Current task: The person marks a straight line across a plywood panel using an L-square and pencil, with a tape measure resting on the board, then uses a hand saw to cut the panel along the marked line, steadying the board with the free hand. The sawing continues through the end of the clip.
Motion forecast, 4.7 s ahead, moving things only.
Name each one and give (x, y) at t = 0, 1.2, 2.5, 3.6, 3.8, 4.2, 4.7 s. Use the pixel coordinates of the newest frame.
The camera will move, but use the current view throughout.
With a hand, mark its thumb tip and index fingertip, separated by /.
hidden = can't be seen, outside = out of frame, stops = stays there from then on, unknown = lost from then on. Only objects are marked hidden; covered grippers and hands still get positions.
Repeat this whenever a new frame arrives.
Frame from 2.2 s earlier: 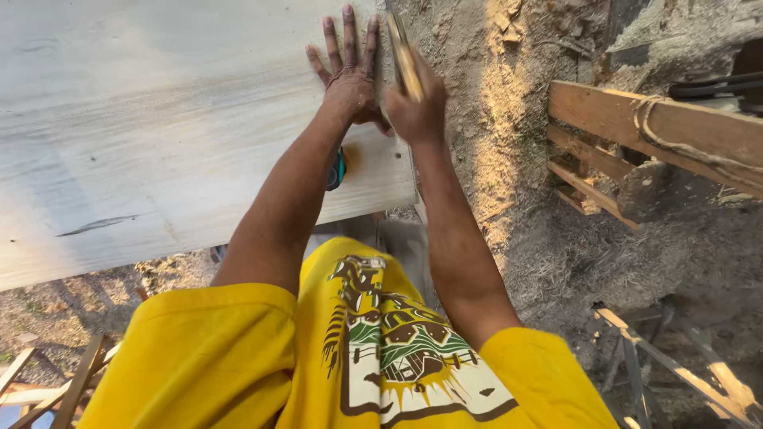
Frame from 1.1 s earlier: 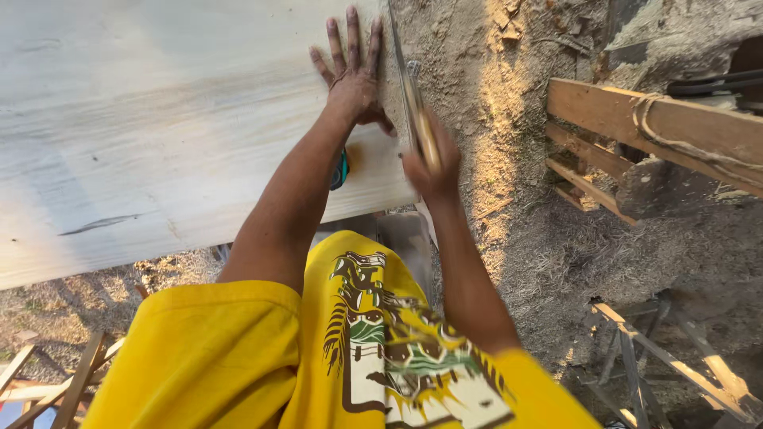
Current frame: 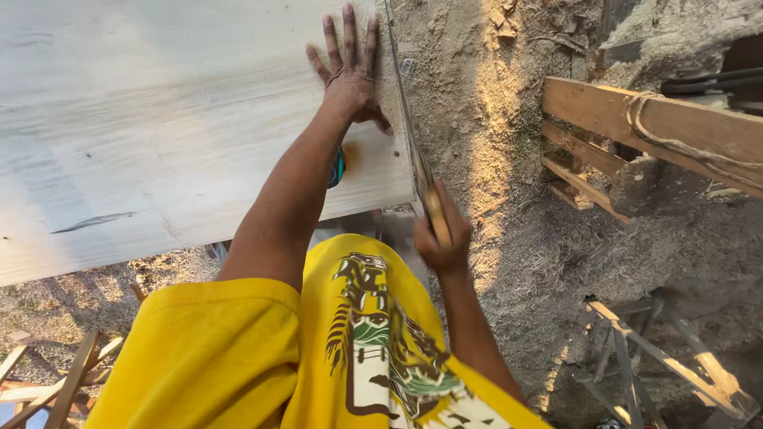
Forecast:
hand saw with wooden handle: (420, 164) (419, 140) (404, 69) (410, 111) (407, 87) (409, 104) (423, 175)
right hand: (427, 212)/(437, 176) (426, 186)/(433, 158) (402, 109)/(409, 73) (408, 148)/(417, 112) (402, 125)/(415, 90) (411, 144)/(416, 107) (430, 221)/(441, 183)

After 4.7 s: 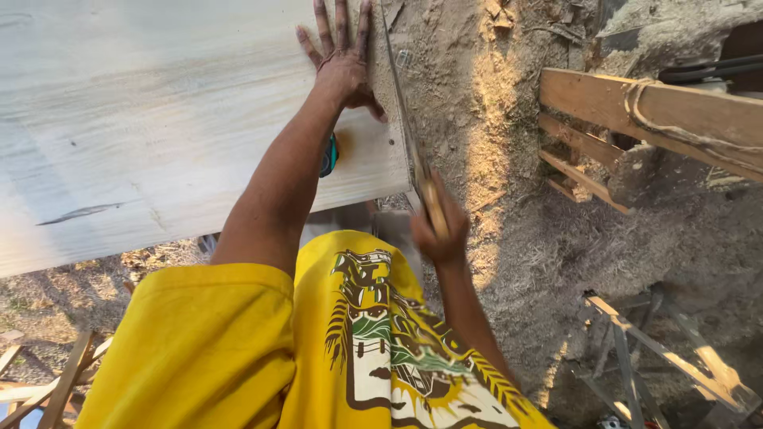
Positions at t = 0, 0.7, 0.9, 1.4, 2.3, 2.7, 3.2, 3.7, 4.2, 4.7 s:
hand saw with wooden handle: (416, 155) (401, 76) (404, 94) (397, 56) (422, 192) (412, 132) (394, 54) (400, 63) (424, 201) (406, 97)
left hand: (383, 121)/(361, 5) (382, 121)/(360, 9) (383, 121)/(360, 5) (381, 119)/(364, 13) (383, 127)/(363, 19) (385, 126)/(362, 15) (384, 125)/(366, 13) (399, 162)/(378, 63) (386, 162)/(373, 61) (392, 170)/(373, 71)
right hand: (424, 203)/(435, 164) (395, 114)/(408, 78) (409, 135)/(417, 99) (394, 95)/(407, 57) (436, 255)/(443, 216) (419, 187)/(424, 149) (385, 82)/(400, 50) (393, 82)/(411, 51) (425, 261)/(440, 229) (399, 123)/(412, 88)

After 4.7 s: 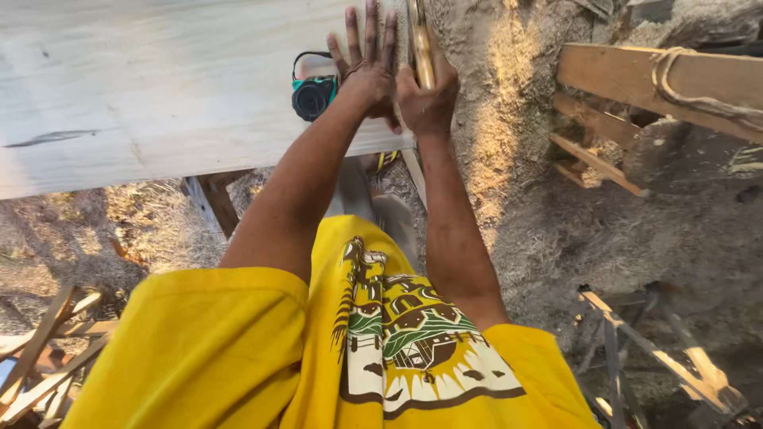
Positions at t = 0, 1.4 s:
hand saw with wooden handle: (421, 38) (418, 99)
right hand: (411, 68)/(428, 28) (415, 168)/(437, 132)

